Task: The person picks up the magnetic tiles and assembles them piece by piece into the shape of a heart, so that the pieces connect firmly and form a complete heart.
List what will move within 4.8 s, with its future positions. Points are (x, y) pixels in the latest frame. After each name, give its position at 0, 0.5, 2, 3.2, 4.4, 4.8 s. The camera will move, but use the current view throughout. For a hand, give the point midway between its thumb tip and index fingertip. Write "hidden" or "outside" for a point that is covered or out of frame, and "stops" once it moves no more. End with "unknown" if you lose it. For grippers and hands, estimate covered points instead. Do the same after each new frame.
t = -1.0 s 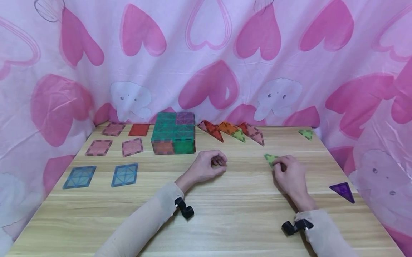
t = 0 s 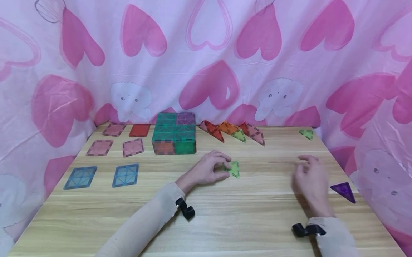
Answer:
green triangle tile: (234, 169) (225, 172) (224, 165) stops
purple triangle tile: (344, 191) hidden (245, 163) (235, 163) stops
green triangle tile: (307, 133) (307, 133) (307, 133) (307, 133) (301, 154) (300, 160)
right hand: (302, 162) (331, 178) (242, 164) (294, 138) (299, 153) (294, 160)

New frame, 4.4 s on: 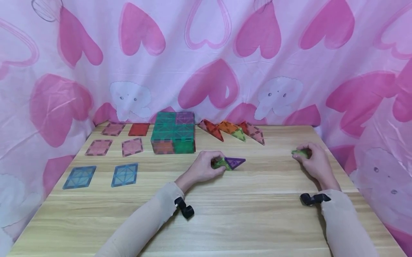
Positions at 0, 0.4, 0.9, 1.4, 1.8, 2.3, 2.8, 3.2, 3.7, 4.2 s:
green triangle tile: (222, 164) (221, 164) (221, 164) (222, 164) (231, 171) (237, 178) (236, 177) (236, 177) (229, 180) (221, 186)
purple triangle tile: (234, 163) (234, 163) (234, 163) (235, 163) (243, 169) (250, 175) (249, 175) (249, 174) (243, 178) (234, 184)
green triangle tile: (301, 153) (300, 159) (261, 166) (247, 167) (254, 172) (261, 178) (261, 178) (260, 177) (254, 181) (247, 185)
blue square tile: (125, 175) (125, 175) (125, 175) (125, 175) (125, 175) (125, 175) (125, 176) (136, 177) (173, 177) (214, 174)
left hand: (227, 167) (226, 167) (227, 166) (227, 167) (215, 167) (150, 167) (130, 175) (138, 175) (173, 179) (216, 174)
right hand: (299, 153) (294, 159) (254, 170) (242, 172) (253, 178) (257, 184) (257, 182) (258, 183) (249, 186) (241, 191)

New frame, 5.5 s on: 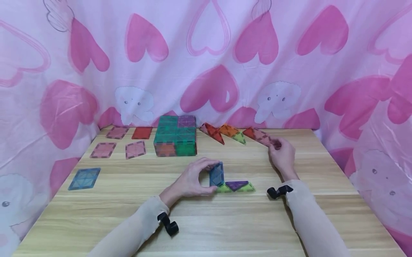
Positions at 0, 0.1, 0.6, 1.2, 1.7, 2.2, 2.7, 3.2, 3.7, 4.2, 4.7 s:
red and pink triangle tile strip: (259, 136) (264, 139) (275, 152) (242, 165) (236, 167) (238, 167) (238, 167) (238, 167) (238, 167) (238, 167) hidden
pink square tile: (135, 149) (135, 149) (135, 149) (135, 149) (135, 149) (135, 149) (135, 149) (138, 153) (135, 148) (193, 168) (234, 169)
left hand: (220, 177) (220, 177) (220, 177) (220, 177) (220, 176) (180, 163) (136, 150) (137, 153) (134, 148) (193, 168) (234, 167)
right hand: (272, 142) (277, 143) (295, 156) (258, 166) (249, 168) (251, 171) (250, 173) (249, 177) stops

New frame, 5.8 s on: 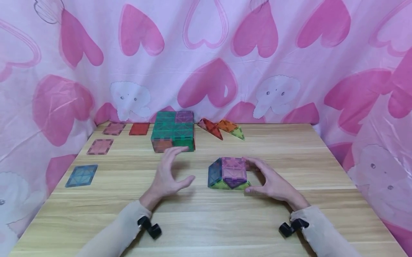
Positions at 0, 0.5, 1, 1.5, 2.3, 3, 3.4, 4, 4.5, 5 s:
pink square tile: (234, 168) (234, 168) (234, 168) (234, 168) (234, 168) (234, 168) (234, 168) (234, 168) (234, 168) (232, 178)
blue square tile: (82, 176) (82, 176) (81, 176) (113, 175) (182, 171) (241, 157) (252, 167) (249, 173) stops
left hand: (191, 163) (114, 162) (88, 175) (112, 177) (178, 167) (240, 154) (258, 167) (233, 167) (216, 171) (220, 165)

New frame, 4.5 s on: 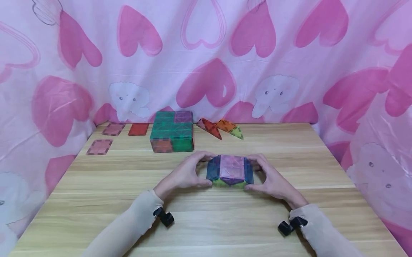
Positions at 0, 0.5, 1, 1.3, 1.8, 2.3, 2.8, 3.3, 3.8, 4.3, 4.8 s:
blue square tile: (214, 168) (212, 166) (210, 168) (194, 170) (155, 161) (153, 152) hidden hidden hidden hidden hidden
red and pink triangle tile strip: hidden (228, 160) (228, 165) (211, 164) (173, 155) (169, 146) stops
pink square tile: (232, 167) (230, 178) (228, 180) (212, 180) (172, 170) (170, 161) stops
blue square tile: (248, 171) (246, 172) (246, 170) (229, 171) (190, 161) (187, 152) stops
pink square tile: (99, 147) (99, 147) (99, 147) (99, 147) (99, 147) (99, 147) (99, 147) (99, 147) (105, 150) (105, 150) (121, 154)
orange and green triangle tile strip: (230, 128) (230, 128) (230, 128) (230, 128) (230, 128) (230, 128) (230, 128) (230, 127) (245, 133) (251, 150) (241, 168)
left hand: (215, 171) (218, 165) (215, 168) (198, 169) (158, 163) (155, 154) (144, 148) (101, 148) (106, 150) (103, 143) (117, 153)
right hand: (245, 174) (244, 173) (242, 171) (243, 168) (246, 163) (249, 157) (247, 135) (241, 133) (258, 139) (269, 156) (258, 172)

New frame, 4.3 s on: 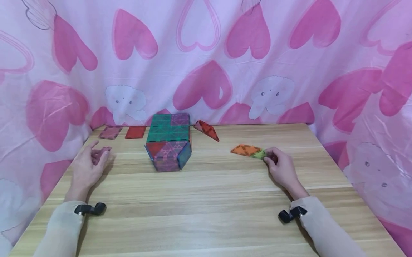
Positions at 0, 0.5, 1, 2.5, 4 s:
pink square tile: (100, 153) (116, 158) (189, 174) (204, 175) (205, 175)
orange and green triangle tile strip: (248, 151) (239, 169) (229, 180) (224, 188) (224, 188)
mostly red triangle tile strip: (207, 130) (207, 130) (207, 130) (207, 130) (227, 154)
left hand: (99, 147) (113, 156) (192, 173) (207, 175) (207, 176)
right hand: (266, 156) (256, 173) (247, 184) (236, 142) (244, 155)

